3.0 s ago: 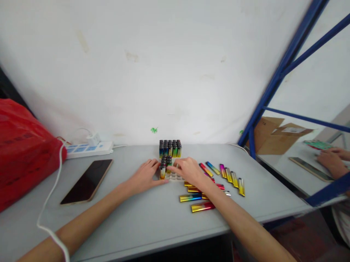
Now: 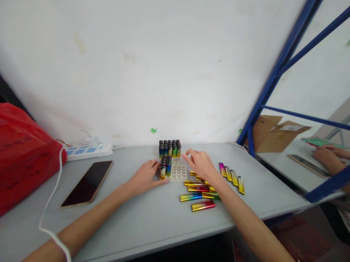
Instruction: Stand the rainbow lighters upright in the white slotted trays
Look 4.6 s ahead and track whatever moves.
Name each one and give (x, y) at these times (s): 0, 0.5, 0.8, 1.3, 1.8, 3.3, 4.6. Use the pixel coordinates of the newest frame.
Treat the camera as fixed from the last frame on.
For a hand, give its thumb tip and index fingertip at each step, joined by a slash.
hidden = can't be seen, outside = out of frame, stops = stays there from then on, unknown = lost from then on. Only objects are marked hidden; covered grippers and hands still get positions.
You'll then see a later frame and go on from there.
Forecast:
red and gold lighter: (205, 169) (205, 169) (205, 169) (205, 169) (205, 169) (205, 169) (197, 153)
silver and gold lighter: (234, 178) (234, 176) (223, 169) (218, 158) (192, 149) (168, 173) (166, 176)
silver and gold lighter: (241, 185) (241, 189) (233, 180) (218, 168) stops
right hand: (184, 156)/(187, 157) (233, 172)/(234, 171) (220, 166)/(220, 165) (215, 154)/(215, 155) (188, 146)/(189, 152) (165, 177)/(173, 176) (191, 153)/(193, 158)

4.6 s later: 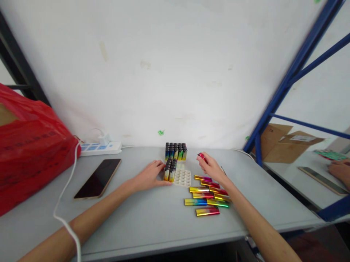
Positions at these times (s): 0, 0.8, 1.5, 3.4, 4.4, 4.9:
red and gold lighter: (203, 157) (195, 159) (181, 166) (178, 165) stops
magenta and gold lighter: (214, 168) (214, 168) (214, 168) (211, 161) hidden hidden
magenta and gold lighter: (203, 178) (203, 178) hidden (203, 161) (197, 159) (194, 157)
blue and gold lighter: (196, 202) (196, 202) (196, 202) (196, 167) (197, 171) (197, 171)
red and gold lighter: (208, 212) (208, 212) (208, 212) (200, 179) stops
right hand: (197, 156)/(199, 162) (192, 158)/(192, 164) (180, 170)/(181, 169) (197, 167)/(198, 161) unknown

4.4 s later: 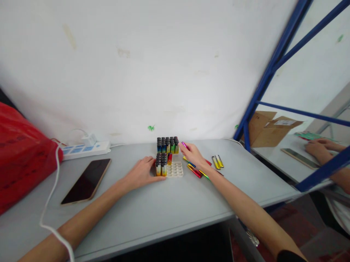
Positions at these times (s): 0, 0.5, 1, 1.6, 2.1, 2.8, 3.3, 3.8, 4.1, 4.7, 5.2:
magenta and gold lighter: hidden hidden (198, 154) (195, 153) (192, 152) (186, 146) (187, 154) (177, 164) (175, 163) (173, 163) (171, 165)
magenta and gold lighter: (189, 151) (185, 150) (175, 161) (171, 162) (171, 162) (171, 162) (171, 162) (171, 162) (171, 162) hidden hidden

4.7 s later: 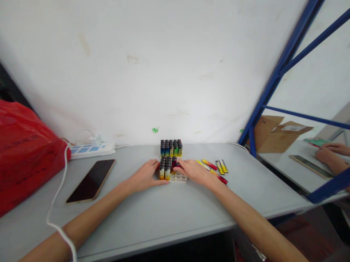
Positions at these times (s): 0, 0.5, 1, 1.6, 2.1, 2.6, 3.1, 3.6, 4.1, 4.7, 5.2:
silver and gold lighter: (219, 167) (219, 167) (219, 167) (208, 148) (189, 158) (185, 157) (178, 169) (174, 173) stops
red and gold lighter: (209, 164) (209, 164) (209, 164) (209, 164) (209, 164) (209, 164) (209, 164) (209, 164) (209, 164) (206, 153) (198, 149)
right hand: (173, 170)/(177, 166) (176, 164)/(182, 169) (222, 160)/(225, 158) (205, 142)/(203, 143) (187, 148)/(192, 162) (187, 150)/(183, 162) (176, 165)/(178, 165) (173, 172)/(175, 172) (196, 152)/(197, 158) (206, 155)/(206, 154) (201, 143)/(199, 147)

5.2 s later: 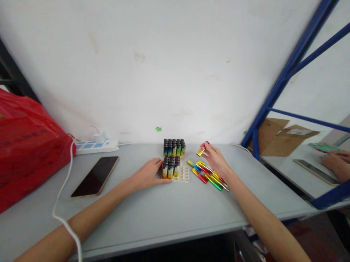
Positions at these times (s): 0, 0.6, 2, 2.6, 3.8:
red and gold lighter: (202, 149) (195, 160) (176, 173) stops
right hand: (205, 143)/(202, 147) (186, 157)/(195, 166) (182, 167)/(188, 174) (214, 186)/(215, 184) unknown

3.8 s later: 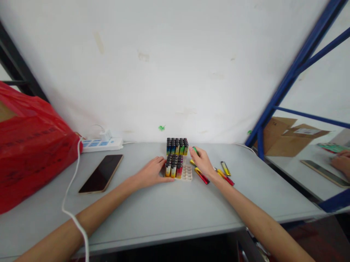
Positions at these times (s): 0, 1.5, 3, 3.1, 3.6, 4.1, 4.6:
silver and gold lighter: hidden hidden (196, 152) (198, 154) (197, 158) (191, 159) (186, 166)

